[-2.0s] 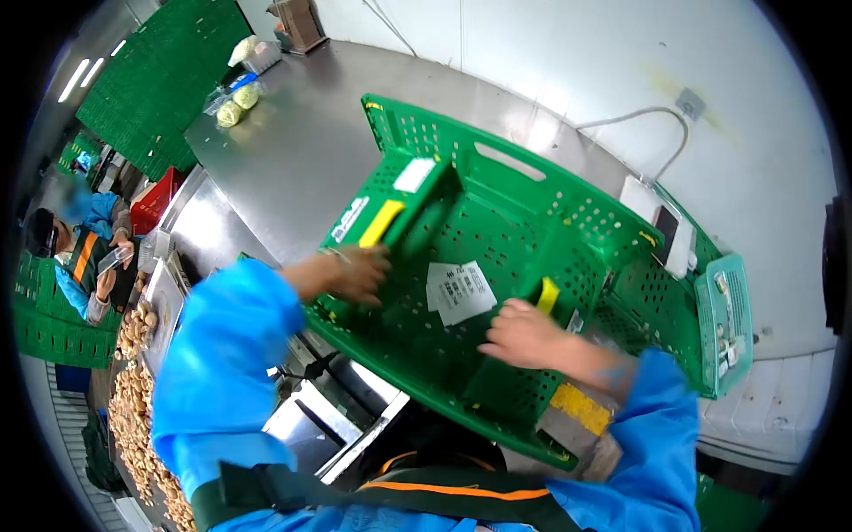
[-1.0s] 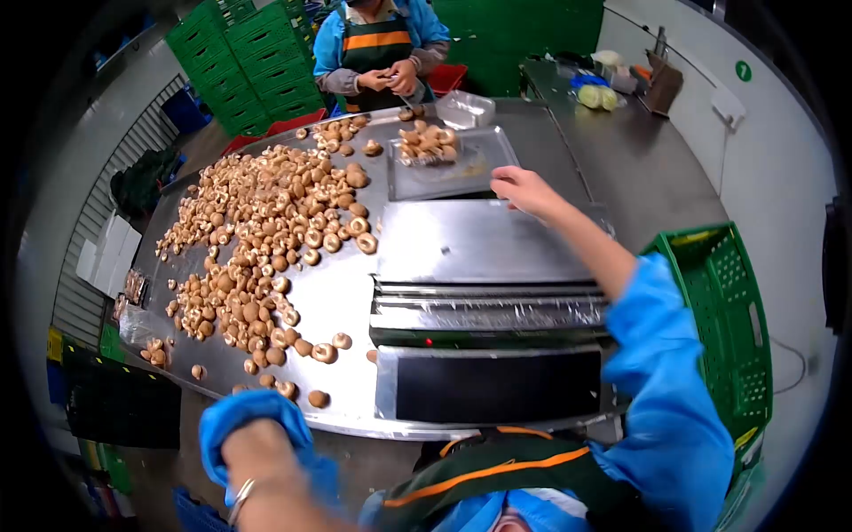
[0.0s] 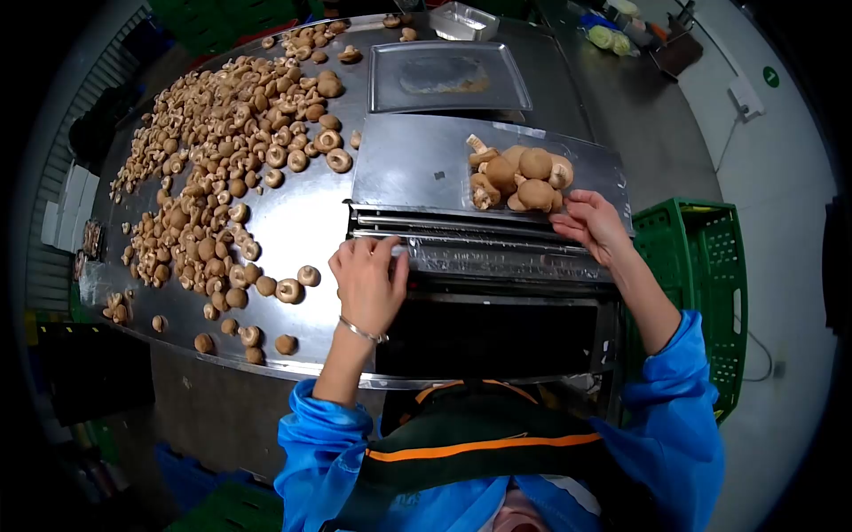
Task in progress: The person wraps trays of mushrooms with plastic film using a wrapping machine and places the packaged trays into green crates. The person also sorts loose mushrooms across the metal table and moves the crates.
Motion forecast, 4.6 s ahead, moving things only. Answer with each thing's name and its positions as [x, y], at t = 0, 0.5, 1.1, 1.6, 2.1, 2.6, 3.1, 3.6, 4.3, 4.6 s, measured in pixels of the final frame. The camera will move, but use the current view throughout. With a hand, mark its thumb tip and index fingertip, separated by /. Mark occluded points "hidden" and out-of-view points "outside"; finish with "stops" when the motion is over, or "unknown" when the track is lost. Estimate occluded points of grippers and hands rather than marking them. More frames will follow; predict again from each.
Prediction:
clear tray of mushrooms: [519, 178] [531, 184] [519, 180] [567, 260] [516, 332] [493, 398] [730, 330] [691, 239] stops
clear tray of mushrooms: hidden hidden hidden hidden hidden hidden [437, 47] [437, 47] [414, 46] [433, 46]
clear plastic wrapping film: [499, 259] [505, 263] [507, 199] [522, 252] [502, 266] stops
left hand: [402, 257]/[393, 243] [418, 258]/[407, 274] [477, 129]/[483, 133] [514, 201]/[525, 217] [426, 304]/[433, 314] [456, 390]/[464, 388] [633, 361]/[640, 343] [476, 272]/[483, 258] [293, 349]/[276, 339] [283, 326]/[281, 317]
right hand: [576, 203]/[574, 196] [612, 279]/[617, 289] [549, 145]/[541, 144] [616, 219]/[585, 226] [585, 325]/[574, 319] [508, 397]/[501, 388] [731, 335]/[723, 321] [700, 241]/[694, 243] [468, 45]/[477, 50] [475, 56]/[471, 57]

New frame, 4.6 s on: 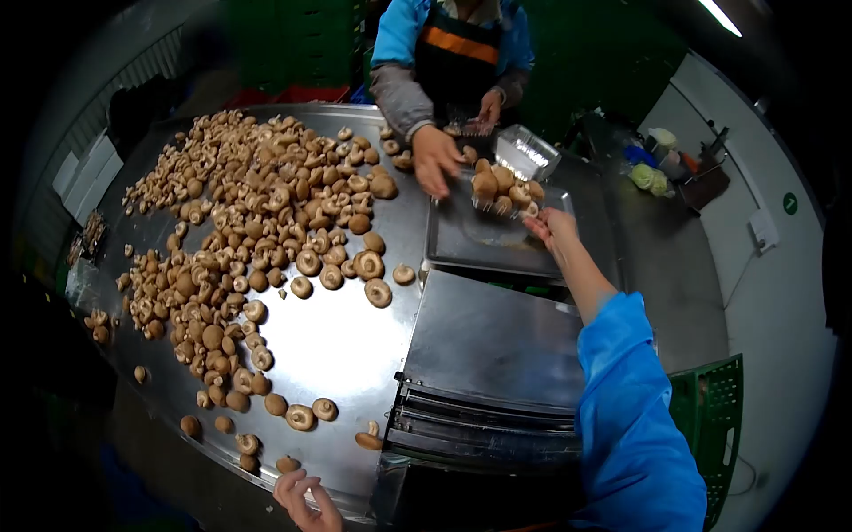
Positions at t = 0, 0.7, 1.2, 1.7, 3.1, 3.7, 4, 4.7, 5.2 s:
clear tray of mushrooms: [506, 190] [561, 366] [561, 366] [561, 366] outside outside [702, 460] hidden hidden
clear plastic wrapping film: [490, 439] [490, 439] [540, 458] [551, 366] [522, 431] stops
left hand: [313, 487]/[313, 480] [481, 473]/[486, 454] [466, 478]/[444, 490] [555, 288]/[559, 295] outside outside/[642, 529] [591, 518]/[604, 509] [486, 527]/[496, 513] [462, 530]/[462, 515]
right hand: [544, 210]/[539, 209] [619, 408]/[620, 392] [634, 473]/[637, 482] [624, 315]/[615, 316] outside outside/[686, 522] [723, 455]/[712, 450] [707, 285]/[712, 273] [534, 208]/[529, 208]

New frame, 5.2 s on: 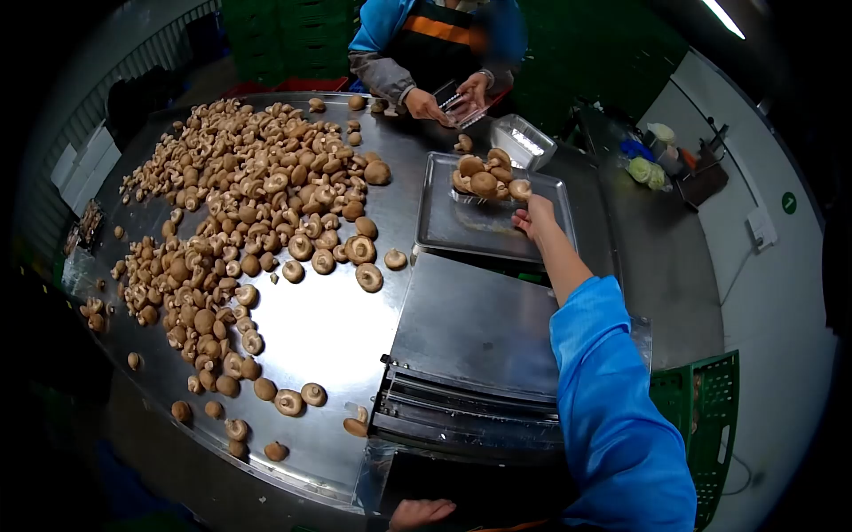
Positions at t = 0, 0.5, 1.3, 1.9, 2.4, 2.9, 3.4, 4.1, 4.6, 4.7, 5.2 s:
clear tray of mushrooms: [490, 180] [564, 245] [591, 384] [567, 342] [572, 406] [510, 492] outside [704, 490] [685, 458] stops
clear plastic wrapping film: [466, 426] [466, 426] [541, 436] [548, 353] [549, 401] [518, 426] stops
left hand: [450, 521]/[450, 506] [443, 518]/[454, 511] [472, 449]/[454, 458] [561, 287]/[560, 292] [578, 375]/[562, 391] [450, 482]/[452, 485] [431, 528]/outside [598, 519]/[606, 512] [494, 516]/[511, 507] [498, 516]/[516, 506] [460, 507]/[464, 495]
right hand: [528, 194]/[523, 195] [593, 285]/[582, 268] [623, 448]/[623, 458] [603, 308]/[589, 306] [643, 369]/[609, 374] [583, 481]/[561, 477] [509, 531]/[508, 522] [729, 483]/[713, 477] [710, 440]/[710, 450] [731, 390]/[733, 387] [525, 197]/[517, 195]

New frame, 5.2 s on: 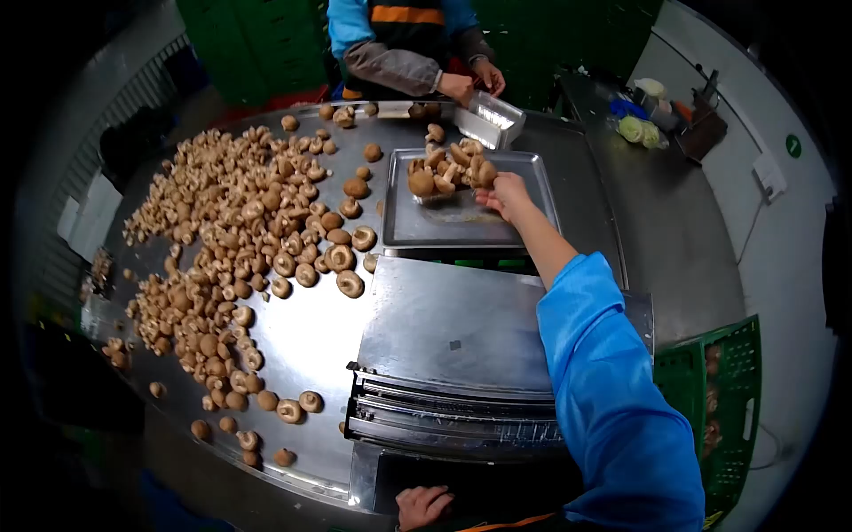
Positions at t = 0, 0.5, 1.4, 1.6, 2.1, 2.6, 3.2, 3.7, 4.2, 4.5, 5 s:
clear tray of mushrooms: [450, 170] [543, 271] [567, 348] [571, 355] [564, 347] [556, 353] [556, 344] [556, 344] [555, 367] [530, 512] [514, 492]
clear plastic wrapping film: [459, 428] [459, 428] [459, 428] [459, 428] [459, 428] [459, 428] [525, 447] [568, 350] [540, 376] [530, 484] [509, 420]
left hand: [449, 506]/[449, 495] [440, 513]/[446, 511] [532, 321]/[526, 304] [535, 339]/[530, 324] [521, 334]/[530, 329] [523, 380]/[523, 360] [444, 439]/[429, 447] [517, 271]/[541, 276] [530, 332]/[531, 354] [489, 513]/[500, 493] [413, 484]/[426, 496]
right hand: [493, 179]/[486, 178] [594, 312]/[587, 297] [594, 397]/[622, 370] [604, 397]/[635, 370] [598, 360]/[620, 315] [584, 386]/[601, 341] [610, 441]/[616, 446] [674, 283]/[661, 277] [622, 342]/[595, 349] [607, 487]/[581, 474] [607, 495]/[604, 489]

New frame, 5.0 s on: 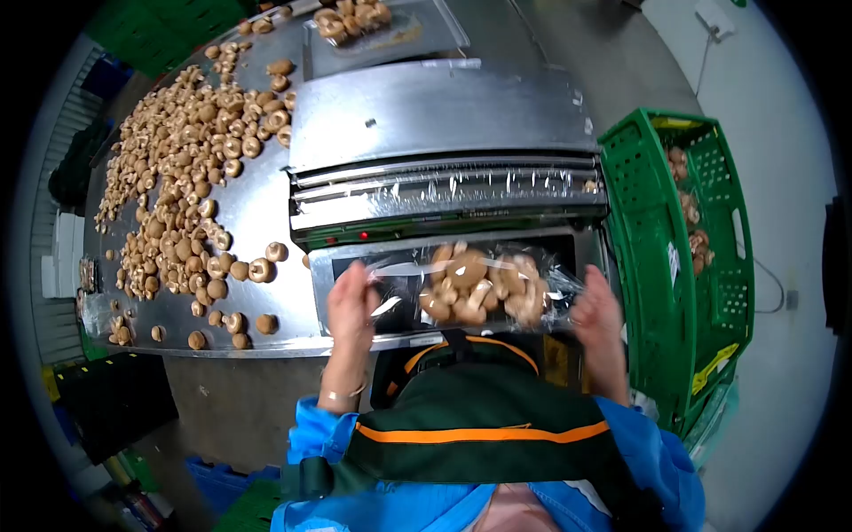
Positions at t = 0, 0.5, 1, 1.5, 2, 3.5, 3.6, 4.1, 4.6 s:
clear tray of mushrooms: [482, 283] [477, 356] [732, 310] [704, 289] stops
clear tray of mushrooms: [353, 20] [353, 20] [353, 20] [353, 20] [352, 18] [463, 104] stops
left hand: [359, 269]/[376, 284] [477, 328]/[493, 329] [563, 277]/[571, 272] [402, 307]/[410, 285] [406, 315]/[399, 295] [447, 141]/[413, 67] [449, 151]/[416, 72] [449, 162]/[412, 82] [376, 193]/[361, 203]
right hand: [589, 277]/[584, 271] [526, 330]/[505, 331] [744, 315]/[731, 308] [739, 205]/[740, 206] [392, 8]/[389, 10] [497, 110]/[508, 70] [496, 115]/[509, 71] [503, 124]/[516, 76] [548, 185]/[565, 194]

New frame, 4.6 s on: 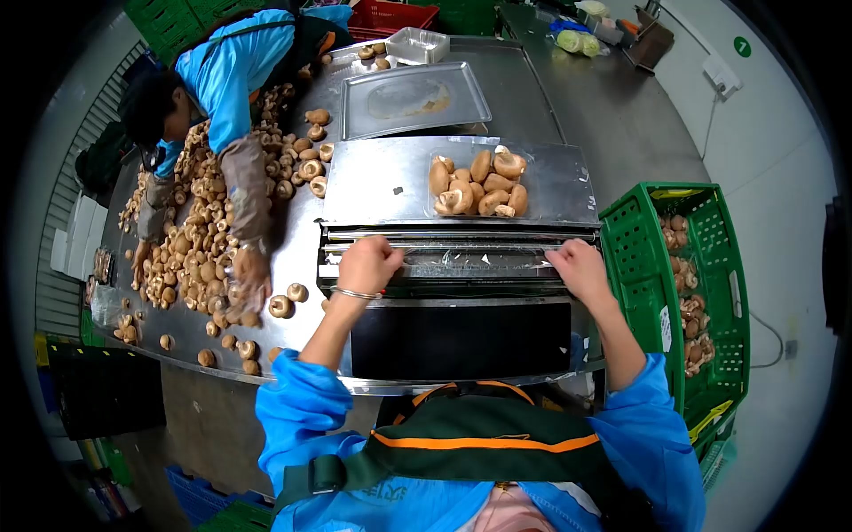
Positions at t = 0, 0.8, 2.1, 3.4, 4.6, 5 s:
clear tray of mushrooms: [478, 184] [478, 186] [454, 407] [704, 389] [698, 385] [696, 380]
clear plastic wrapping film: [473, 261] [476, 218] [462, 268] stops
left hand: [398, 255]/[383, 263] [443, 143]/[452, 154] [420, 389]/[421, 399] [545, 355]/[556, 353] [551, 358]/[559, 360] [533, 366]/[545, 364]
right hand: [549, 258]/[564, 267] [511, 147]/[501, 152] [490, 393]/[481, 390] [721, 382]/[728, 390] [706, 378]/[713, 381] [698, 366]/[707, 366]

